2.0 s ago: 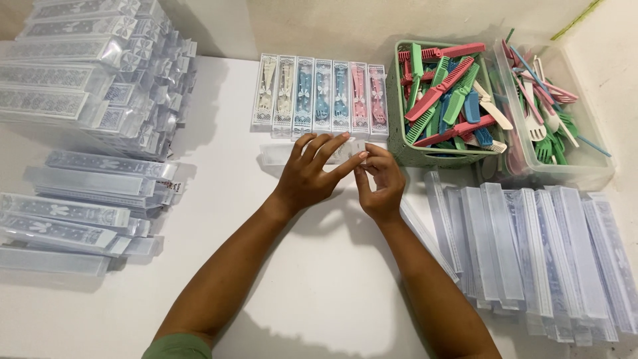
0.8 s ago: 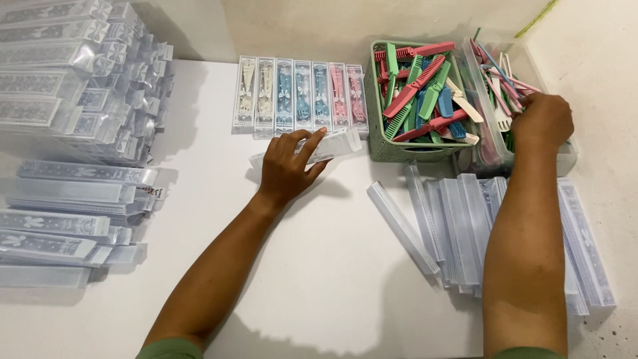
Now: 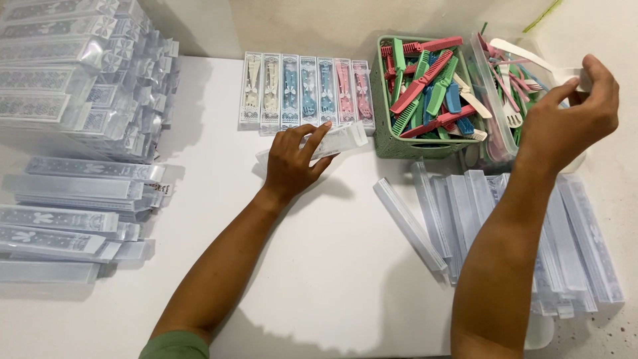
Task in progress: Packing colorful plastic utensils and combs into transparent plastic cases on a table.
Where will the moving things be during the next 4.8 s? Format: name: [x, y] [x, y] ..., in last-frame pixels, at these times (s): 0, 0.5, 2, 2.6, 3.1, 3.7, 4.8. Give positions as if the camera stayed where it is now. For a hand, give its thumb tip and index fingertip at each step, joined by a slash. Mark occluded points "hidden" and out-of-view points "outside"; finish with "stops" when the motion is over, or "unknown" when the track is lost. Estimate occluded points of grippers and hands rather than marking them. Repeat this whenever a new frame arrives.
white plastic spoon: [543, 64] [418, 122] [334, 152] hidden hidden hidden hidden
white plastic fork: [510, 101] [510, 101] [510, 101] [510, 101] [530, 94] [534, 73] [443, 102]
left hand: [333, 154]/[327, 124] [334, 156]/[328, 124] [343, 165]/[341, 135] [337, 161]/[336, 128] [337, 162]/[334, 131] [337, 161]/[335, 130] [335, 155]/[329, 123]
right hand: [573, 85]/[579, 68] [464, 114]/[472, 99] [375, 146]/[390, 114] [532, 90]/[535, 86] [529, 106]/[541, 88] [540, 89]/[552, 80] [485, 97]/[490, 83]

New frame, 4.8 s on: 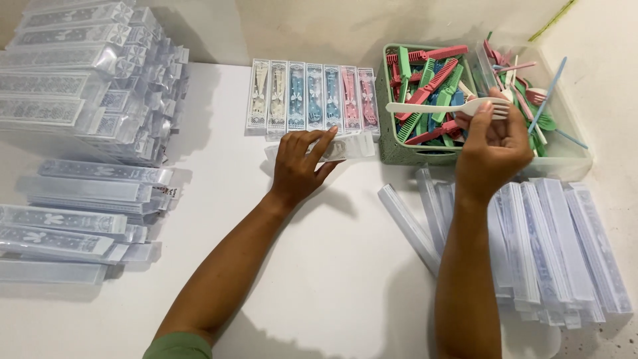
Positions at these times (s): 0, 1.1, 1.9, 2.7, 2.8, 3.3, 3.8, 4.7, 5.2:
white plastic fork: [449, 108] [344, 152] hidden hidden hidden hidden hidden hidden hidden
white chopstick: hidden hidden hidden hidden hidden hidden [591, 68] [412, 157] [410, 160]
left hand: [340, 160]/[334, 128] [344, 163]/[343, 135] [344, 165]/[347, 138] [342, 163]/[343, 136] [343, 162]/[343, 135] [343, 164]/[342, 135] [340, 163]/[339, 133] [326, 150]/[334, 126] [330, 150]/[340, 130]
right hand: [490, 103]/[495, 90] [378, 151]/[380, 148] [377, 162]/[363, 151] [468, 105]/[459, 112] [528, 101]/[525, 98] [530, 135]/[538, 124] [598, 88]/[619, 73] [447, 162]/[443, 152] [440, 160]/[439, 148]

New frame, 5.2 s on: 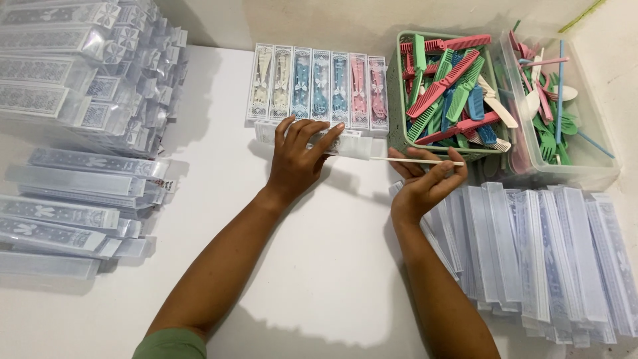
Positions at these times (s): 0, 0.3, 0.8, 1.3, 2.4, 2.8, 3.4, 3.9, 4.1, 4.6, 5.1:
white chopstick: [416, 161] [385, 154] [363, 149] hidden hidden hidden hidden hidden hidden hidden hidden
white chopstick: hidden hidden hidden hidden hidden hidden hidden [537, 42] [516, 40] [415, 127] [426, 129]
left hand: [331, 146]/[342, 127] [332, 148]/[345, 127] [338, 151]/[347, 128] [343, 152]/[348, 131] [340, 154]/[346, 130] [341, 156]/[343, 128] [340, 156]/[342, 129] [340, 156]/[342, 130] [340, 155]/[341, 128] [333, 150]/[332, 123] [330, 149]/[330, 121]
right hand: [449, 162]/[448, 148] [412, 157]/[411, 145] [397, 153]/[410, 146] [379, 161]/[383, 154] [564, 75]/[556, 71] [536, 86]/[543, 84] [546, 75]/[555, 75] [549, 69]/[539, 55] [529, 63]/[527, 53] [424, 135]/[437, 124] [451, 142]/[487, 136]

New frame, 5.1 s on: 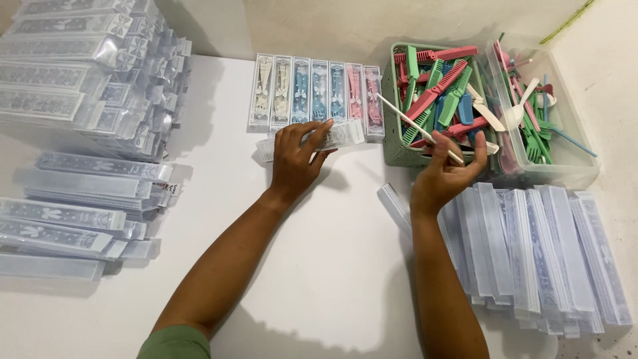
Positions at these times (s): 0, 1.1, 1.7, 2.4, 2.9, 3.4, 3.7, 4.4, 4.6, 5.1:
clear plastic case: [311, 140] [322, 145] [324, 146] [325, 147] [327, 150] [329, 150] [328, 150] [328, 128] [341, 104] [360, 97]
white chopstick: [420, 129] [405, 155] [358, 157] hidden hidden hidden hidden hidden hidden hidden
left hand: [330, 149]/[330, 122] [339, 153]/[345, 130] [341, 156]/[348, 133] [344, 157]/[349, 133] [349, 165]/[351, 137] [349, 164]/[352, 138] [347, 163]/[352, 139] [348, 155]/[353, 136] [354, 170]/[354, 144] [342, 160]/[349, 142]
right hand: [443, 140]/[476, 135] [439, 149]/[437, 136] [388, 157]/[397, 156] [382, 162]/[377, 153] [376, 165]/[375, 160] [374, 162]/[388, 147] [374, 160]/[384, 149] [370, 162]/[373, 147] [369, 163]/[373, 153] [356, 163]/[374, 146]

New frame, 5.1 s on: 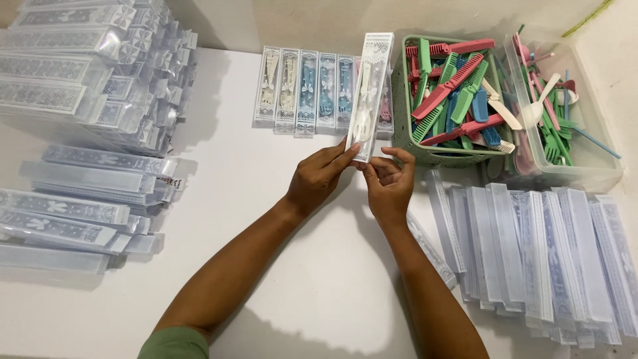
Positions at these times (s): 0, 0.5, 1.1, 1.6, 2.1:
clear plastic case: [370, 97] [235, 62] [248, 80] stops
left hand: [350, 162]/[358, 144] [230, 102]/[234, 91] [248, 127]/[252, 107] [282, 133]/[261, 104] [283, 137]/[263, 102]
right hand: [364, 165]/[384, 148] [364, 147]/[378, 119] [358, 146]/[366, 117] [326, 138]/[342, 107] [334, 137]/[345, 106]

